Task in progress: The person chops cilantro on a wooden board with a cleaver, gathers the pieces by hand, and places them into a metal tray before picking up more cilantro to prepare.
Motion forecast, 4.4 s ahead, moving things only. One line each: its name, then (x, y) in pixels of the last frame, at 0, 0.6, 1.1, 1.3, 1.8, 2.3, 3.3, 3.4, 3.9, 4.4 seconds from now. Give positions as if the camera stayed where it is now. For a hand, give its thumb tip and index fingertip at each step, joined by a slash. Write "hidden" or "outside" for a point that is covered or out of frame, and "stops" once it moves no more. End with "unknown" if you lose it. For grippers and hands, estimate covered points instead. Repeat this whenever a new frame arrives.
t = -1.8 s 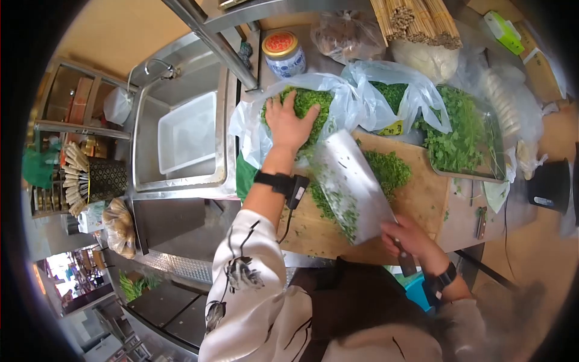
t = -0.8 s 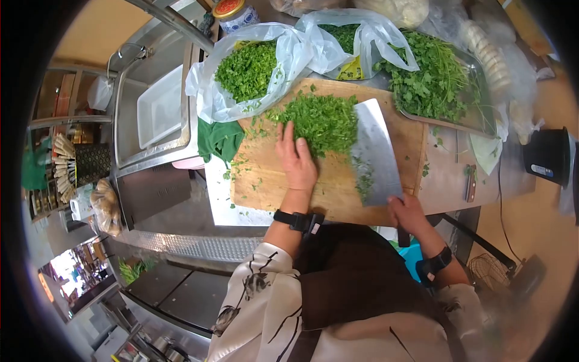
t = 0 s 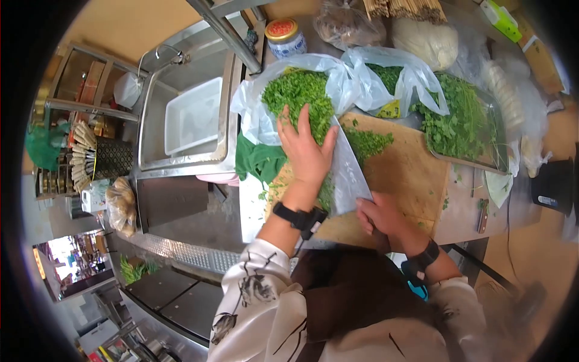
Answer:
steel cleaver with wooden handle: (346, 174) (408, 180) (396, 154) (365, 166) (361, 184) (335, 106) (367, 140) (348, 127) (317, 93) (375, 163)
pile of chopped cilantro: (318, 122) (347, 144) (352, 148) (342, 152) (343, 162) (306, 97) (307, 93) (299, 96) stops
left hand: (334, 129)/(306, 105) (308, 135)/(308, 121) (325, 147)/(314, 134) (334, 147)/(319, 133) (337, 153)/(331, 134) (327, 133)/(342, 115) (278, 57)/(293, 56) (277, 65)/(298, 63) (263, 77)/(283, 73) (287, 87)/(288, 72)
right hand: (357, 202)/(365, 215) (416, 224)/(414, 237) (406, 191)/(408, 202) (380, 198)/(385, 211) (369, 221)/(374, 234) (334, 135)/(335, 140) (379, 201)/(381, 215) (365, 188)/(371, 203) (344, 130)/(349, 141) (397, 208)/(400, 225)

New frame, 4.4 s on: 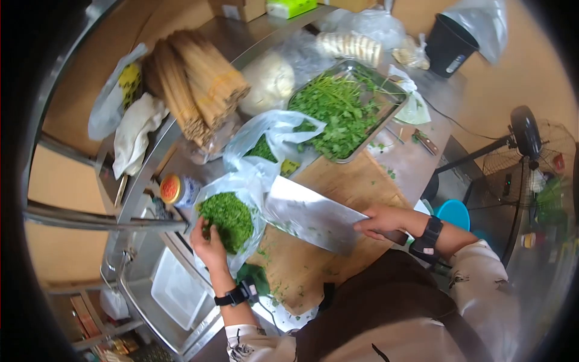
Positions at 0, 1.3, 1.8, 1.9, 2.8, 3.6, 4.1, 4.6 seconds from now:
steel cleaver with wooden handle: (312, 217) (353, 214) stops
bunch of whole cilantro: (337, 113) (337, 113) (337, 113) (337, 113) (329, 107) (343, 99) (321, 115) (344, 106)
loose cilantro sprigs: hidden (368, 84) (368, 84) (368, 84) (368, 84) (368, 84) (371, 81) (375, 70)
small cilantro leaf scrap: hidden hidden (460, 173) (454, 199) hidden hidden hidden hidden
left hand: (212, 228)/(202, 217) (360, 113)/(359, 111) (353, 119)/(355, 109) (355, 123)/(357, 115) (352, 106)/(345, 103) (354, 90)/(335, 75) (344, 109)/(331, 98) (346, 79)/(330, 67)
right hand: (355, 229)/(370, 234) (382, 95)/(384, 97) (460, 176)/(458, 176) (459, 204)/(457, 204) (393, 103)/(393, 100) (395, 82)/(394, 81) (391, 91)/(392, 90) (394, 79)/(392, 75)

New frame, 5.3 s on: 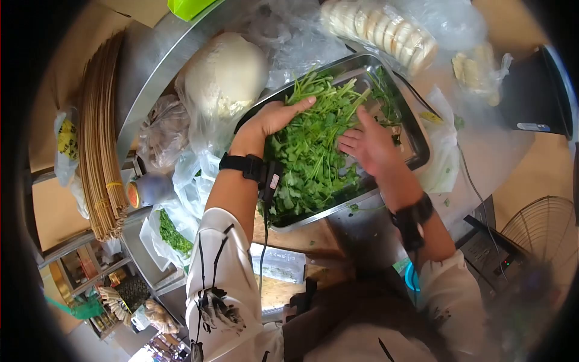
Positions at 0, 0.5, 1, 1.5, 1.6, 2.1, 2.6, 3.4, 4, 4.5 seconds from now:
bunch of whole cilantro: (309, 145) (282, 142) (250, 172) (215, 269) (215, 274) (217, 296) (212, 296) (212, 284) (208, 284) (209, 288)
loose cilantro sprigs: (385, 95) (385, 95) (385, 95) (324, 102) (306, 111) (264, 155) (331, 140) (384, 204) (359, 227) (369, 230)
left hand: (312, 101)/(295, 115) (322, 150)/(306, 120) (269, 186)/(253, 152) (197, 289)/(175, 248) (199, 293)/(178, 256) (203, 315)/(180, 283) (198, 315)/(181, 286) (199, 306)/(190, 277) (198, 311)/(187, 277) (206, 317)/(205, 287)
right hand: (361, 108)/(345, 119) (360, 107)/(294, 111) (338, 105)/(332, 93) (339, 101)/(344, 99) (319, 108)/(326, 106) (281, 157)/(284, 151) (336, 163)/(344, 152) (380, 221)/(380, 201) (372, 228)/(373, 222) (383, 235)/(385, 225)

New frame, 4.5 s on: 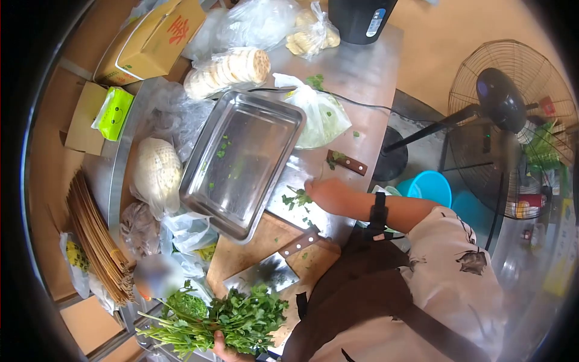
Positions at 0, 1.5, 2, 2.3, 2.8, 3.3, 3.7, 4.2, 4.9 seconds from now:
bunch of whole cilantro: (224, 323) (250, 319) (256, 327) (259, 320) (258, 325) (264, 320) (255, 329) (250, 337) (255, 327)
loose cilantro sprigs: (298, 197) (250, 288) (255, 313) hidden hidden hidden hidden hidden hidden
left hand: (216, 332)/(210, 313) (270, 304)/(240, 299) (275, 324)/(252, 323) (280, 315)/(260, 313) (293, 313)/(266, 311) (293, 312)/(270, 310) (279, 316)/(260, 311) (262, 350)/(251, 351) (248, 345)/(245, 342)
right hand: (317, 195)/(313, 188) (241, 281)/(228, 275) (275, 307)/(248, 309) (285, 307)/(253, 312) (272, 313)/(252, 317) (234, 306)/(228, 306) (257, 335)/(237, 333) (254, 314)/(237, 314) (253, 316)/(241, 312)

